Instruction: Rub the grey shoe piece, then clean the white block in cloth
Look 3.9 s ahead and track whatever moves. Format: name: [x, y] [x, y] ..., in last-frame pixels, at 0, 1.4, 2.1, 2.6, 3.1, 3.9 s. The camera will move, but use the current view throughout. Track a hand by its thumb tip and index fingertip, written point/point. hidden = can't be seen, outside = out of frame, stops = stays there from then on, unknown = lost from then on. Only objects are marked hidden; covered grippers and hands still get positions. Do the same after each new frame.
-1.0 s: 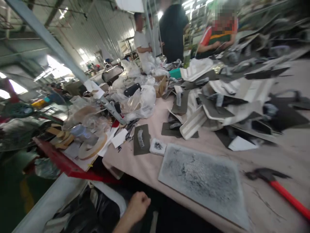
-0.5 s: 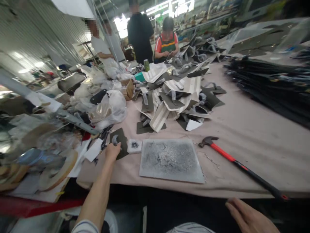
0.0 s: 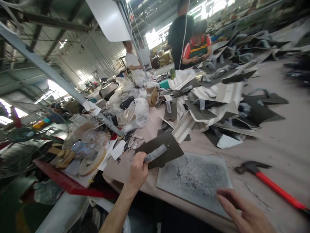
dark grey panel with plastic-wrapped handle: [160, 150] [185, 184] hidden hidden hidden hidden
grey panel with wrapped handle and cream underside: [183, 127] [183, 127] [183, 127] [183, 127] [182, 127] [212, 181]
left hand: [146, 159]/[148, 159] [177, 179]/[184, 174] unknown

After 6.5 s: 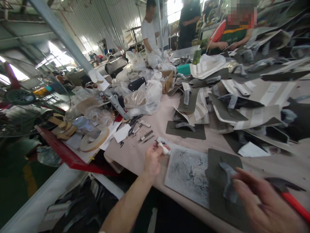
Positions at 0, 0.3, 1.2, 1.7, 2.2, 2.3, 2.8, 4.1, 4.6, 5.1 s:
small white block with dark centre: [163, 142] [163, 142] [162, 146] [162, 145] [149, 156] [141, 162] [106, 191] [105, 198] [105, 197] [110, 199]
small metal punch with white-wrapped grip: [164, 148] [173, 165] [169, 144] [171, 145] [158, 160] [149, 165] [122, 184] [121, 199] [123, 190] [129, 198]
left hand: [162, 145]/[160, 144] [176, 165]/[174, 161] [161, 154]/[160, 138] [162, 148]/[156, 136] [143, 158]/[151, 150] [132, 164]/[145, 156] [101, 204]/[103, 178] [99, 208]/[102, 184] [90, 210]/[101, 182] [100, 213]/[104, 186]

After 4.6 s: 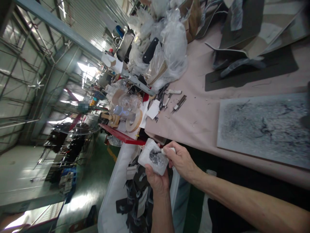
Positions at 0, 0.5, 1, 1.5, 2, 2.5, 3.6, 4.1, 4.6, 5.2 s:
small white block with dark centre: [154, 157] [158, 158] [162, 157] [161, 157] [163, 157] [161, 158] [158, 160] [158, 160] [157, 162] [157, 163]
small metal punch with white-wrapped grip: [168, 151] [175, 156] [176, 151] [174, 151] [176, 154] [174, 152] [170, 161] [170, 155] [170, 163] [167, 161]
left hand: [145, 164]/[147, 147] [153, 167]/[150, 150] [154, 166]/[159, 149] [153, 165]/[159, 149] [156, 165]/[156, 148] [155, 166]/[153, 149] [153, 167]/[154, 151] [151, 169]/[153, 152] [151, 169]/[152, 154] [150, 171]/[151, 155]
right hand: [164, 149]/[165, 154] [171, 154]/[172, 157] [172, 149]/[172, 152] [172, 152]/[170, 151] [173, 154]/[174, 159] [170, 153]/[170, 156] [166, 161]/[167, 165] [167, 158]/[167, 161] [164, 163]/[165, 167] [161, 165]/[161, 168]

